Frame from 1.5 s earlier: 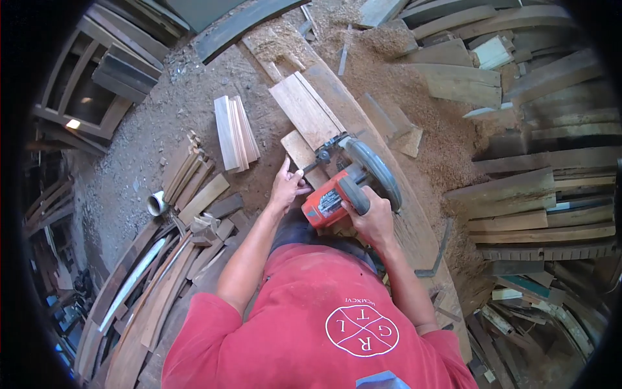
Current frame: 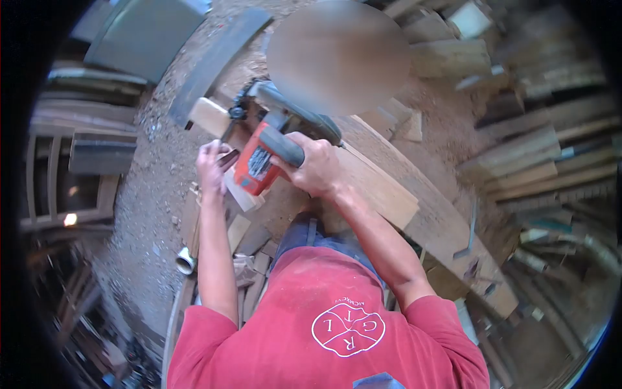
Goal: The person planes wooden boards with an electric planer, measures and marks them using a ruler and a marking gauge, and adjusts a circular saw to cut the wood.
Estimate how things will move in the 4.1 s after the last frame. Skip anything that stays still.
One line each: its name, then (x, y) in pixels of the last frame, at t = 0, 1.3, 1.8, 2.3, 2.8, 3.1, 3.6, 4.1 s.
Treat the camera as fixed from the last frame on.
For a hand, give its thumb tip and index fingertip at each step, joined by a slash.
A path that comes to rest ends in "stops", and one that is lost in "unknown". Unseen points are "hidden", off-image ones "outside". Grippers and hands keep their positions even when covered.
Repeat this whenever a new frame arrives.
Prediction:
red circular saw: (275, 141) (398, 320) (387, 297) (379, 277) (379, 270) (381, 265) (381, 265) hidden
pale wide wooden board: (352, 175) (364, 159) (364, 177) (367, 174) (365, 179) (369, 173) (371, 183) (357, 179)
left hand: (214, 141)/(220, 142) (388, 163)/(378, 141) (403, 187)/(394, 166) (409, 194)/(397, 167) (408, 192)/(397, 167) (403, 191)/(392, 168) (394, 203)/(394, 175) (289, 225)/(281, 209)
right hand: (277, 161)/(284, 143) (386, 312)/(387, 313) (376, 284)/(379, 290) (368, 260)/(375, 263) (366, 256)/(370, 257) (361, 249)/(365, 251) (359, 249)/(362, 244) (419, 222)/(425, 215)

